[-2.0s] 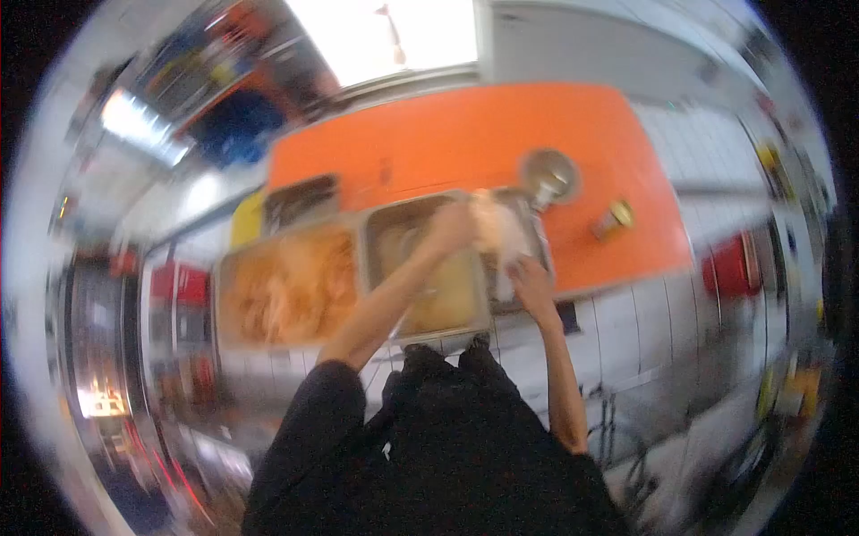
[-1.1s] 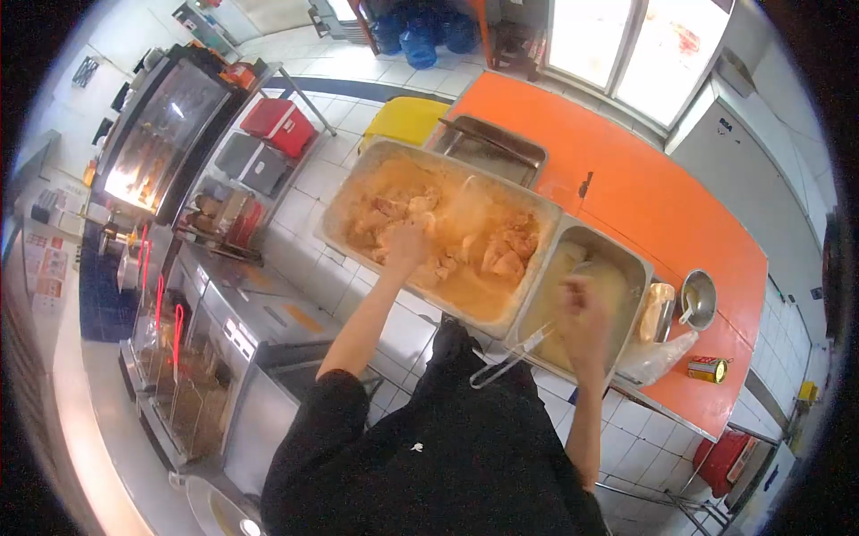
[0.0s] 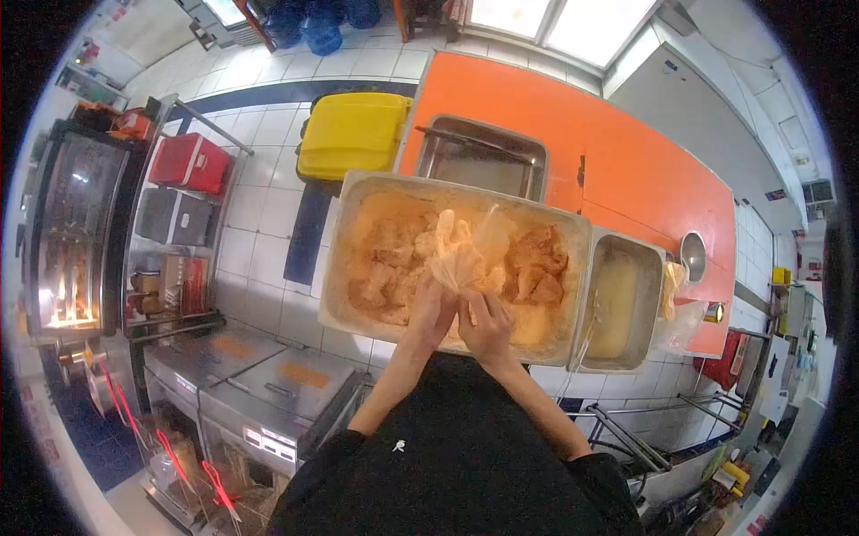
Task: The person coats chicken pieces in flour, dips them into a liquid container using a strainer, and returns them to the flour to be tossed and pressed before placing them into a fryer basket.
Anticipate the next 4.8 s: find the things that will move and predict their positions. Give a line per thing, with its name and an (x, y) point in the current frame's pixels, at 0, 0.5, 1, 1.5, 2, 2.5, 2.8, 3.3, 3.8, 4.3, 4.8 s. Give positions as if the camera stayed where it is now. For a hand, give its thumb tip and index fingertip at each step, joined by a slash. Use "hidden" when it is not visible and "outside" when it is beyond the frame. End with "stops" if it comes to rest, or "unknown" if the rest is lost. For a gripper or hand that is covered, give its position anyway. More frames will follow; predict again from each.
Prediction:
left hand: (445, 268)/(457, 256) (432, 270)/(452, 255) (465, 280)/(465, 267) (445, 273)/(469, 262) (429, 266)/(453, 247) (421, 259)/(406, 221) (456, 235)/(448, 228) (469, 277)/(460, 268) (481, 305)/(473, 296) (459, 294)/(456, 287) (473, 279)/(459, 264)
right hand: (463, 298)/(465, 291) (461, 302)/(464, 294) (485, 273)/(487, 272) (460, 304)/(454, 296) (448, 316)/(447, 310) (455, 317)/(454, 312) (488, 228)/(495, 222) (493, 299)/(498, 285) (496, 293)/(494, 298) (504, 259)/(488, 253) (474, 278)/(468, 269)

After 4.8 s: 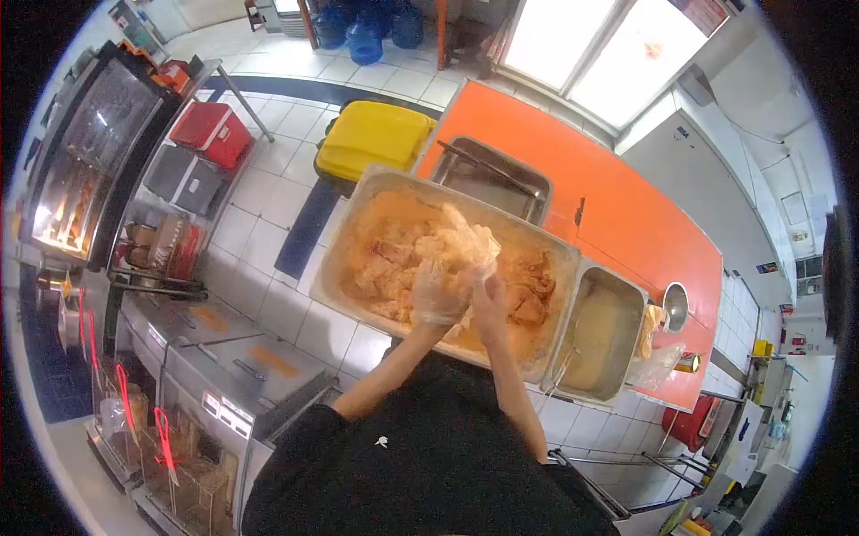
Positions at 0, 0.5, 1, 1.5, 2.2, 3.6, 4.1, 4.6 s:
left hand: (468, 275)/(457, 258) (477, 284)/(471, 277) (496, 301)/(494, 295) (503, 315)/(502, 305) (485, 289)/(480, 281) (466, 294)/(461, 284) (434, 259)/(429, 252) (444, 278)/(435, 274)
right hand: (469, 274)/(464, 266) (507, 273)/(499, 260) (500, 284)/(490, 277) (517, 289)/(504, 276) (510, 246)/(473, 241) (476, 233)/(448, 226) (429, 221)/(430, 215) (399, 230)/(429, 206)

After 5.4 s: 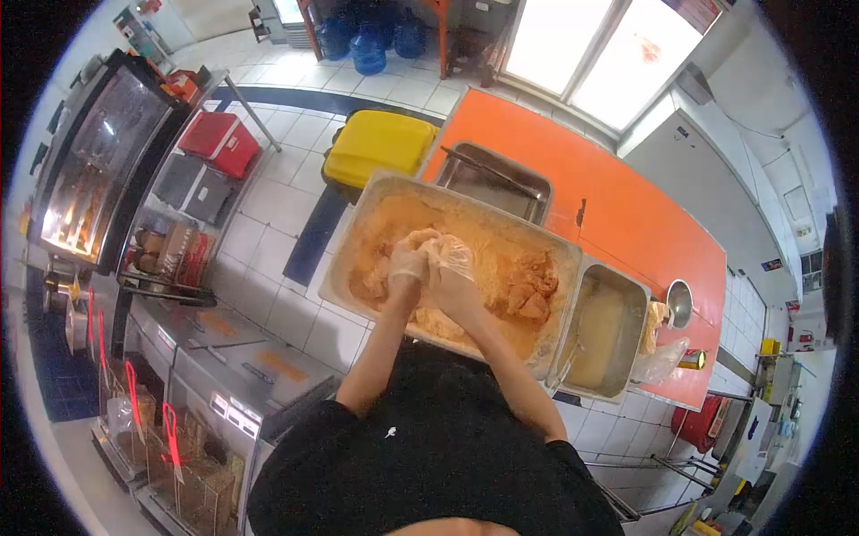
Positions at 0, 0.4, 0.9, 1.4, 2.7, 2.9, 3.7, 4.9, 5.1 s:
heap of flour-coated chicken pieces: (400, 284) (400, 284) (400, 284) (400, 284) (400, 284) (400, 284) (400, 284) (400, 284) (442, 277)
left hand: (431, 243)/(434, 240) (400, 228)/(413, 223) (439, 247)/(445, 245) (443, 243)/(455, 229) (476, 275)/(467, 261) (479, 286)/(469, 272) (466, 272)/(463, 265) (501, 322)/(492, 311) (488, 313)/(484, 295)
right hand: (428, 262)/(427, 251) (525, 245)/(510, 246) (479, 256)/(466, 253) (506, 254)/(484, 251) (487, 239)/(469, 249) (471, 249)/(460, 249) (454, 226)/(445, 236) (585, 322)/(572, 325) (581, 351)/(588, 355)

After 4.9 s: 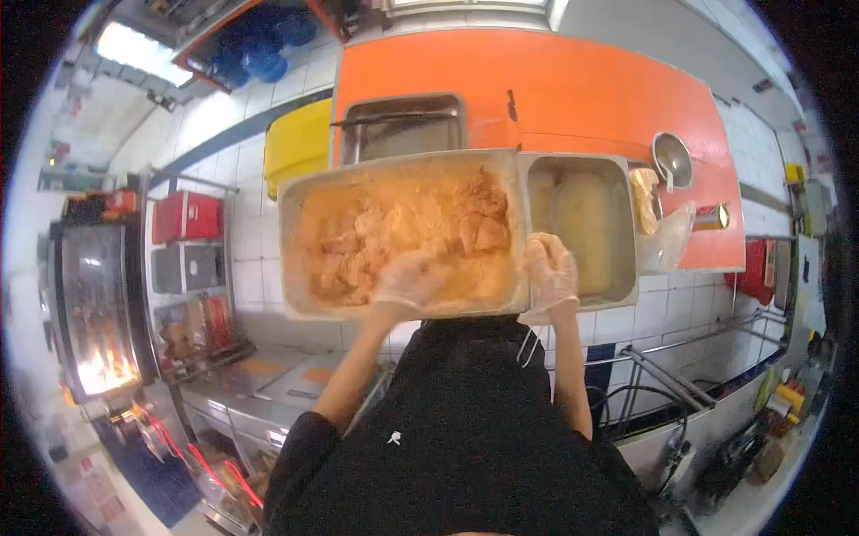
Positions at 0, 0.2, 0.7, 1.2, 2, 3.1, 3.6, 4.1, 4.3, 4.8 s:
long-handled metal mesh strainer: (550, 234) (567, 233) (576, 224) (566, 219) (570, 230) stops
left hand: (443, 274)/(432, 266) (442, 263)/(432, 245) (412, 255)/(413, 234) (354, 244)/(351, 247) (318, 222)/(324, 230) (324, 245)/(332, 247) (327, 254)/(338, 252) (329, 248)/(333, 246) (315, 226)/(314, 228) (308, 233)/(322, 242)
right hand: (535, 238)/(526, 244) (560, 264)/(575, 263) (588, 276)/(606, 272) (551, 256)/(564, 250) (361, 221)/(393, 199) (386, 242)/(386, 247) (355, 228)/(369, 238) (368, 231)/(374, 240) (388, 202)/(403, 211) (374, 240)/(388, 237)

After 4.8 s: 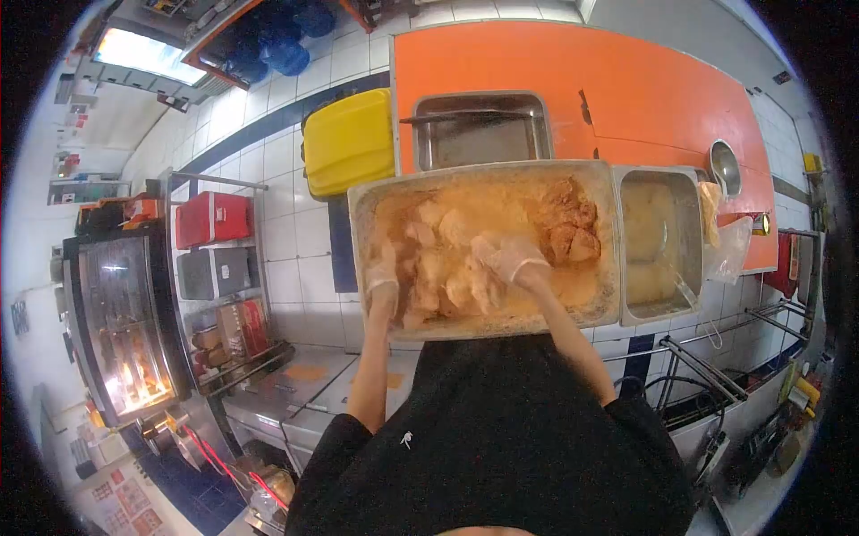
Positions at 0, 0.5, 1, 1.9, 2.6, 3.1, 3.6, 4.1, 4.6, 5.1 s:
handful of lightly floured pinkish chicken: hidden hidden hidden hidden hidden hidden hidden (433, 235) (457, 247) (489, 262)
heap of flour-coated chicken pieces: (443, 265) (439, 258) (443, 250) (449, 259) (445, 276) (444, 273) (452, 271) (461, 281) (452, 285) (482, 289)
left hand: (390, 246)/(399, 252) (407, 265)/(407, 261) (422, 264)/(414, 253) (443, 263)/(433, 255) (432, 246)/(417, 236) (452, 240)/(430, 240) (467, 227)/(453, 228) (456, 238)/(443, 229) (416, 230)/(415, 216) (497, 280)/(483, 262)
right hand: (479, 257)/(486, 251) (472, 249)/(489, 262) (483, 250)/(502, 247) (462, 231)/(482, 230) (460, 266)/(478, 259) (462, 278)/(477, 260) (475, 252)/(483, 244) (492, 263)/(494, 245) (468, 265)/(473, 256) (550, 293)/(549, 278)

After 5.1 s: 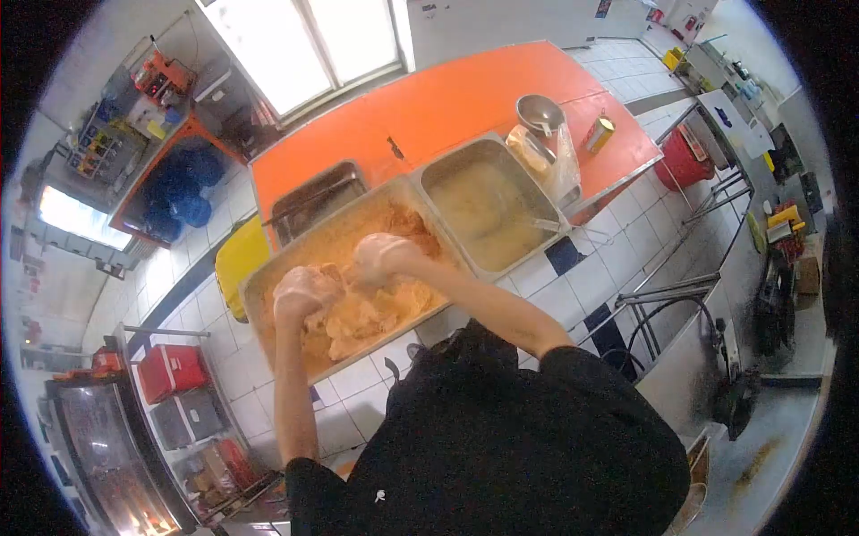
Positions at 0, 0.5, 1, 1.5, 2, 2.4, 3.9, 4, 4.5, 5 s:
long-handled metal mesh strainer: (483, 210) (491, 209) (498, 192) (502, 180) (494, 150) (472, 200) (473, 200) (467, 197) (368, 246) (469, 185)
handful of lightly floured pinkish chicken: (323, 284) (438, 260) (443, 253) (447, 238) (458, 239) (464, 213) (480, 181) (475, 180) (383, 225) (428, 221)
handful of thickly floured chicken: (365, 272) (518, 215) (536, 204) (529, 208) (532, 168) (516, 224) (554, 193) (549, 193) (535, 201) (480, 182)
left hand: (334, 294)/(321, 287) (459, 274)/(440, 264) (461, 261)/(444, 259) (469, 246)/(454, 235) (479, 251)/(460, 232) (486, 213)/(465, 207) (508, 237)/(505, 250) (501, 235)/(496, 247) (414, 309)/(407, 298) (493, 241)/(486, 240)
right hand: (373, 282)/(373, 274) (508, 213)/(513, 215) (531, 207)/(540, 197) (522, 203)/(531, 197) (535, 191)/(528, 173) (517, 215)/(521, 217) (563, 176)/(549, 177) (559, 173)/(544, 175) (540, 183)/(529, 184) (484, 186)/(477, 174)

